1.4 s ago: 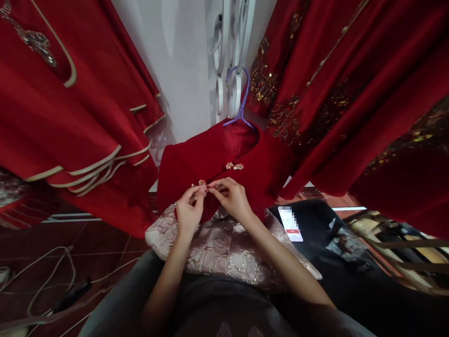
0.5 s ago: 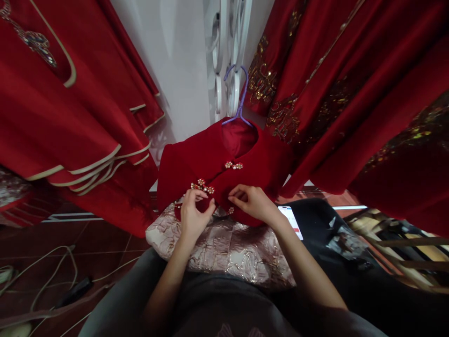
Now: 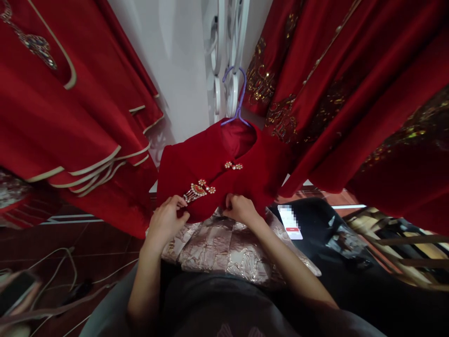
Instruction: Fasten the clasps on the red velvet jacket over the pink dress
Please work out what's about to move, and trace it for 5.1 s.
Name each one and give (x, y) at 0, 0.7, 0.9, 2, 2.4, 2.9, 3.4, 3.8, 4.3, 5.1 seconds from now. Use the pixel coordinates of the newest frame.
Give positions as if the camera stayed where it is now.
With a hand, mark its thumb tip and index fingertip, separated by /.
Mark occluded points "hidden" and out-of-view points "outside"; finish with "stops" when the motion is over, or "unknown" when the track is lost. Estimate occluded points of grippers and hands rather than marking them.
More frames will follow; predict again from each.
left hand: (187, 212)/(187, 206) (224, 219)/(220, 206) (213, 214)/(211, 202) (199, 204)/(192, 199) (203, 204)/(202, 198) (210, 210)/(210, 205) (210, 206)/(209, 201) (206, 201)/(207, 198) (208, 204)/(208, 200) (186, 195)/(189, 192)
right hand: (227, 212)/(227, 207) (227, 208)/(224, 203) (221, 204)/(218, 199) (218, 210)/(221, 201) (218, 207)/(221, 199) (219, 201)/(217, 195) (213, 201)/(209, 198) (213, 203)/(209, 200) (212, 202)/(209, 201) (227, 190)/(224, 189)

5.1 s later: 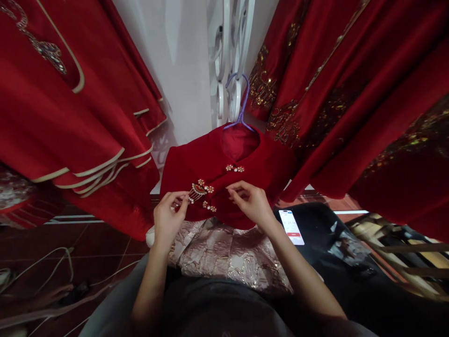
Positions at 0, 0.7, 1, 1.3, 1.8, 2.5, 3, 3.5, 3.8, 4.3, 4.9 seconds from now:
red velvet jacket: (223, 174) (222, 173) (222, 172) (222, 173) (223, 173) (223, 173) (222, 174) (235, 178) (236, 180) stops
left hand: (188, 197)/(190, 194) (209, 208)/(208, 208) (207, 208)/(207, 208) (205, 197)/(205, 191) (204, 185)/(203, 183) (209, 186)/(204, 187) (203, 185)/(208, 184) (230, 179)/(239, 160) (231, 178)/(236, 167) (235, 173)/(236, 168) (238, 172)/(237, 170)
right hand: (229, 193)/(226, 192) (213, 213)/(217, 210) (212, 210)/(216, 210) (215, 214)/(221, 211) (217, 220)/(223, 214) (215, 221)/(222, 215) (217, 223)/(223, 217) (225, 228)/(227, 223) (230, 233)/(231, 227) (233, 236)/(236, 228) (238, 223)/(244, 221)

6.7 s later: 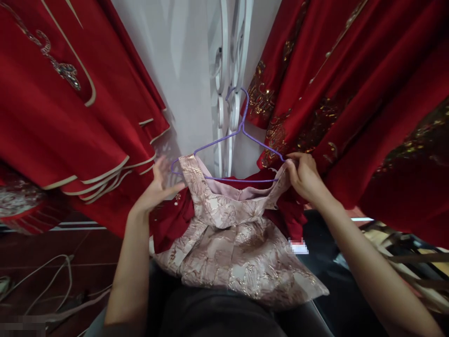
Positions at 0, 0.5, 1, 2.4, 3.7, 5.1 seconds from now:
red velvet jacket: (242, 183) (242, 183) (242, 183) (242, 183) (242, 183) (227, 162)
left hand: (185, 186)/(176, 158) (190, 157)/(195, 150) (175, 183)/(175, 186) (232, 193)/(228, 193) (171, 163)/(172, 165) (201, 129)/(198, 133)
right hand: (287, 162)/(287, 157) (293, 165)/(289, 162) (293, 190)/(292, 192) (306, 160)/(302, 159) (279, 151)/(280, 152) (267, 150)/(265, 170)

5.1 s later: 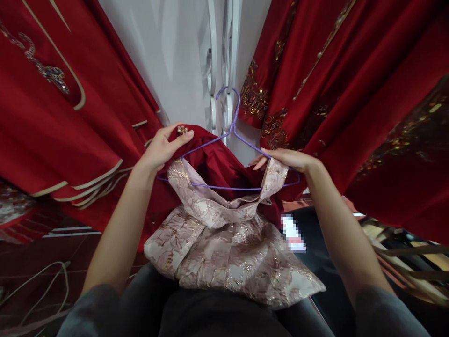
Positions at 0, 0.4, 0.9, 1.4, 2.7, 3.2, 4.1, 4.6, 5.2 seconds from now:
red velvet jacket: (220, 164) (222, 165) (231, 162) (231, 169) (225, 162) (229, 163) (226, 171) stops
left hand: (194, 131)/(192, 134) (201, 140)/(201, 140) (193, 139)/(192, 141) (173, 163)/(174, 158) (162, 156)/(154, 147) (211, 170)/(208, 175) (210, 190)/(213, 182) (211, 191)/(215, 185) (213, 192)/(214, 187)
right hand: (262, 150)/(260, 170) (256, 153)/(255, 167) (288, 147)/(282, 133) (310, 170)/(305, 162) (243, 180)/(252, 176) (224, 190)/(229, 184) (225, 198)/(231, 182) (222, 196)/(227, 184) (221, 190)/(224, 184)

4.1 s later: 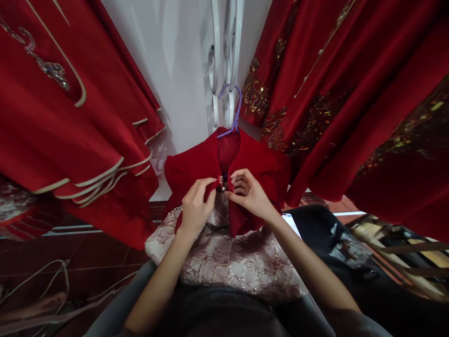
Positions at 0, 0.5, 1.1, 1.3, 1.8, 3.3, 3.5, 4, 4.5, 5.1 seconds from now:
red velvet jacket: (228, 168) (228, 169) (226, 170) (226, 170) (227, 170) (227, 169) (226, 171) (226, 174) (224, 176) (224, 178)
left hand: (211, 187)/(215, 180) (212, 188)/(216, 183) (214, 189)/(215, 185) (216, 189)/(215, 186) (221, 189)/(223, 188) (224, 189)/(224, 183) (224, 201)/(220, 183) (207, 199)/(211, 189) (237, 205)/(240, 192) (220, 203)/(215, 198)
right hand: (227, 196)/(233, 180) (224, 194)/(228, 182) (222, 187)/(225, 182) (223, 187)/(225, 182) (229, 184)/(229, 178) (229, 188)/(232, 176) (228, 200)/(237, 181) (236, 201)/(237, 193) (247, 199)/(248, 195) (222, 201)/(223, 195)

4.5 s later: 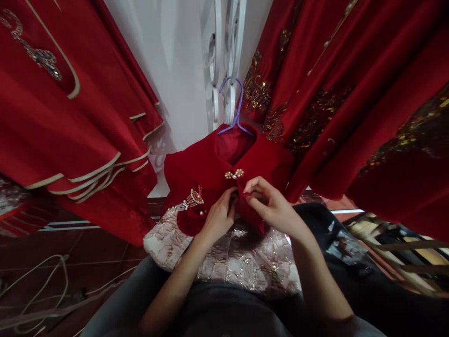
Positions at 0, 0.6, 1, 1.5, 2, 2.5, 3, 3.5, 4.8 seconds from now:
left hand: (236, 202)/(239, 190) (219, 201)/(214, 195) (206, 197)/(206, 194) (197, 195)/(193, 194) (199, 195)/(196, 194) (198, 194)/(196, 190) (199, 196)/(199, 189) (210, 204)/(196, 190) (201, 221)/(198, 217)
right hand: (247, 197)/(247, 193) (221, 199)/(222, 193) (216, 209)/(223, 200) (221, 202)/(225, 197) (212, 193)/(211, 188) (205, 194)/(199, 191) (203, 192)/(198, 189) (213, 201)/(211, 196) (229, 214)/(230, 208)

